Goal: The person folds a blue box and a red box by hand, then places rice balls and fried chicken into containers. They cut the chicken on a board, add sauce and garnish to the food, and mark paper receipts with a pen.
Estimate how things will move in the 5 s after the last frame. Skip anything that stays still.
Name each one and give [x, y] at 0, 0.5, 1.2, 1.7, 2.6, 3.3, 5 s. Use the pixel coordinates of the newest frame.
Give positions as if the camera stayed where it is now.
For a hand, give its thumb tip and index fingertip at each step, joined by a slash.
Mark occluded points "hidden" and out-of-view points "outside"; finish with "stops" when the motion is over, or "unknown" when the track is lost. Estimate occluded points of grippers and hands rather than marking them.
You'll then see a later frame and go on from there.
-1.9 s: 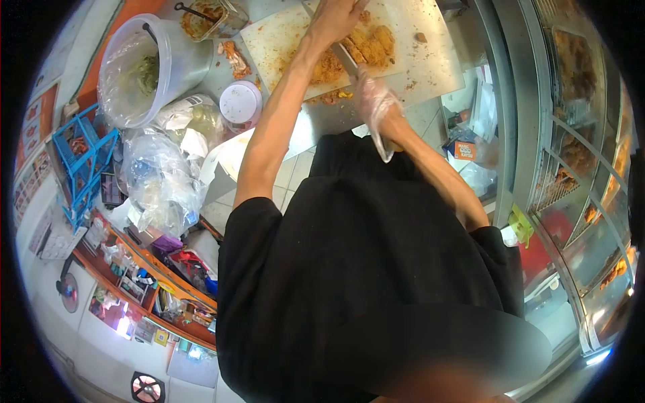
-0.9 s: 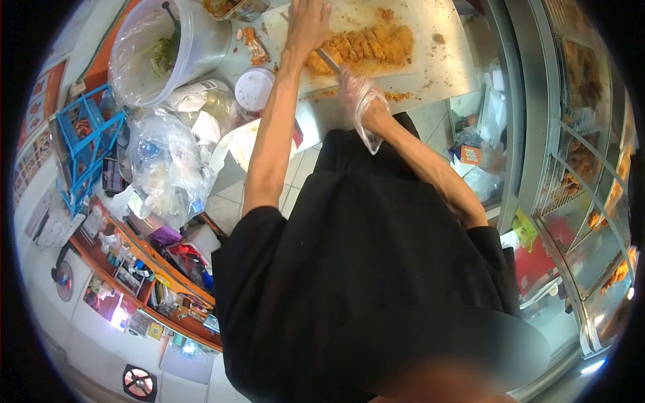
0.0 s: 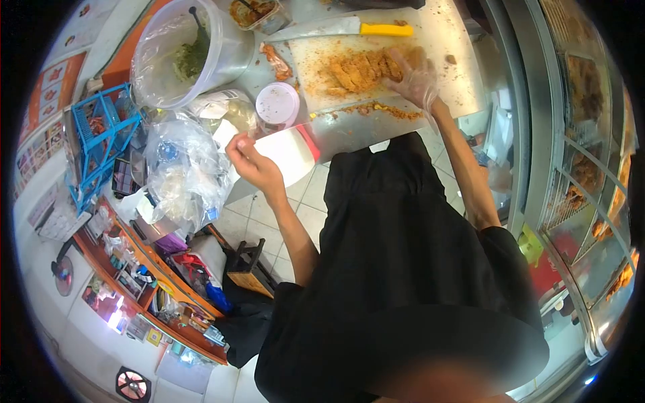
portion of sliced chicken cutlet: [391, 65] [393, 61] [416, 59] [192, 207] [179, 177] [179, 177] hidden
portion of sliced chicken cutlet: [353, 73] [353, 73] [353, 73] [353, 73] [362, 74] [415, 60] hidden
left hand: [241, 138]/[245, 132] [233, 203]/[239, 196] [224, 265]/[229, 258] [188, 234]/[193, 227] [215, 226]/[218, 225] [229, 249]/[232, 247] unknown
right hand: [389, 74]/[396, 47] [384, 74]/[389, 45] [411, 60]/[421, 50] [163, 235]/[162, 217] [344, 82]/[358, 65] [392, 43]/[396, 39] [502, 265]/[494, 255]

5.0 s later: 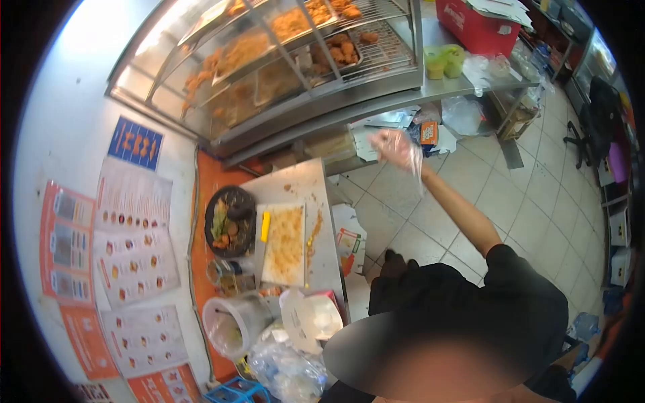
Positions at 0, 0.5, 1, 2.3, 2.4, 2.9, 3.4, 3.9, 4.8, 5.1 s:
fried chicken piece: hidden hidden hidden [406, 0] outside [405, 1] [383, 32] [370, 237] [314, 319] [294, 329]
paper receipts: hidden hidden outside outside outside outside [387, 76] [364, 279] [339, 358] [324, 356]
right hand: [369, 136]/[372, 145] outside outside outside outside outside [390, 25]/[378, 31] [352, 234]/[358, 240] [303, 320]/[297, 313] [232, 326]/[230, 322]

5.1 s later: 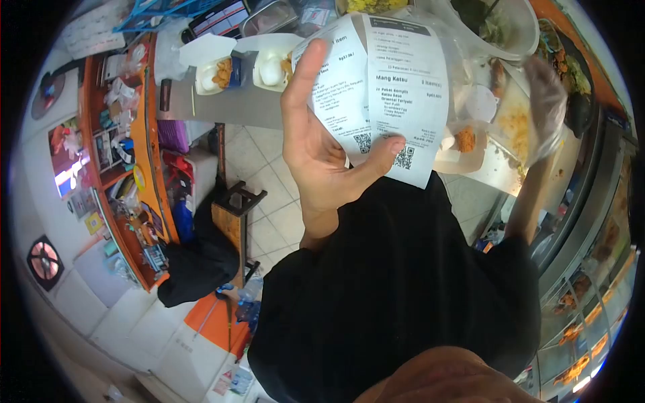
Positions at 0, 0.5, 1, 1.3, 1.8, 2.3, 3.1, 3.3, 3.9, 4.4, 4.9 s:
paper receipts: [375, 98] [340, 11] [193, 24] [150, 72] [140, 93] [160, 69] outside outside outside outside outside
black spoon: hidden hidden hidden hidden hidden hidden hidden hidden [493, 36] [493, 30] [494, 23]
left hand: [401, 140]/[316, 47] [363, 43]/outside [215, 42]/[169, 22] [163, 83]/[136, 69] [149, 99]/[131, 95] unknown
right hand: [526, 63]/[524, 55] outside outside [184, 19]/[186, 16] [209, 15]/[213, 10] unknown

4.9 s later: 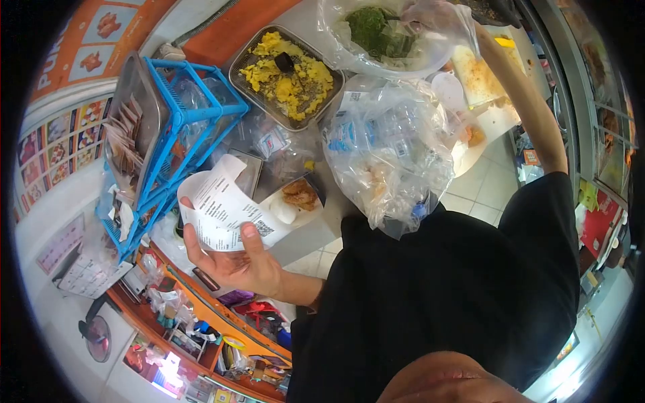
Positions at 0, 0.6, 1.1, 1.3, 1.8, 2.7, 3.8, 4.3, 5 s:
paper receipts: [224, 209] [215, 304] [207, 321] [205, 324] [205, 335] [199, 323] [198, 330] [199, 342] [200, 357]
black spoon: [395, 20] [404, 67] [306, 213] [307, 211] [247, 252] [297, 216] hidden hidden hidden
left hand: [250, 219]/[187, 220] [223, 306]/[193, 316] [211, 321]/[190, 328] [209, 326]/[190, 333] [211, 336]/[193, 343] [204, 324]/[184, 331] [204, 329]/[188, 333] unknown
right hand: [412, 24]/[411, 20] [419, 75]/[417, 75] [317, 219]/[319, 213] [320, 215]/[319, 208] [258, 254]/[258, 249] [303, 221]/[307, 216] [116, 206]/[109, 196] unknown

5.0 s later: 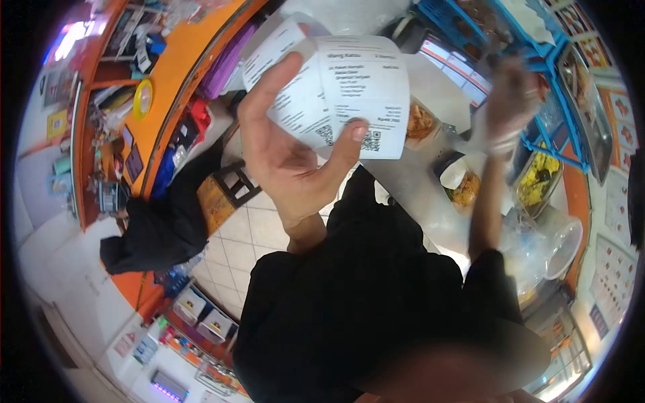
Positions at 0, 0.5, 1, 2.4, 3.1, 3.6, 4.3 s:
paper receipts: [338, 93] [499, 115] [533, 162] [519, 155] [525, 150] [517, 146] [429, 109]
small black scoop: hidden hidden [543, 177] hidden hidden [530, 192] [523, 176]
left hand: [364, 123]/[293, 58] [499, 144]/[479, 50] [528, 180]/[546, 122] [514, 172]/[531, 123] [525, 168]/[533, 114] [516, 162]/[522, 109] [433, 126]/[412, 66]
right hand: [498, 58]/[496, 55] [478, 200]/[491, 192] [544, 181]/[543, 185] [543, 162]/[543, 166] [551, 182]/[548, 179] [530, 196]/[535, 194] [519, 166]/[510, 169]

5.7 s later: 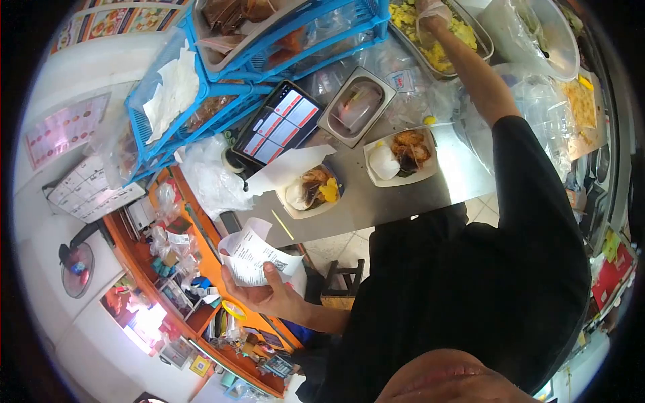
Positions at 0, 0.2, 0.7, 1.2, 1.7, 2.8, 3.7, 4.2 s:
paper receipts: [254, 255] [253, 257] [237, 290] [245, 278] [254, 267] [236, 289] [331, 175] [403, 186]
small black scoop: hidden hidden hidden [464, 100] [405, 135] [439, 27] hidden hidden
portion of scrambled egg: hidden hidden hidden [475, 86] [400, 141] [392, 138] stops
left hand: [266, 261]/[223, 264] [264, 264]/[220, 266] [254, 287]/[212, 292] [254, 282]/[215, 285] [265, 271]/[219, 271] [253, 288]/[215, 289] [387, 184]/[327, 159] [444, 199]/[392, 161]
right hand: [417, 9]/outside [418, 3]/outside outside [460, 116]/[456, 114] [395, 150]/[405, 131] [448, 16]/[455, 4] [391, 226]/[391, 200] [473, 274]/[489, 253]

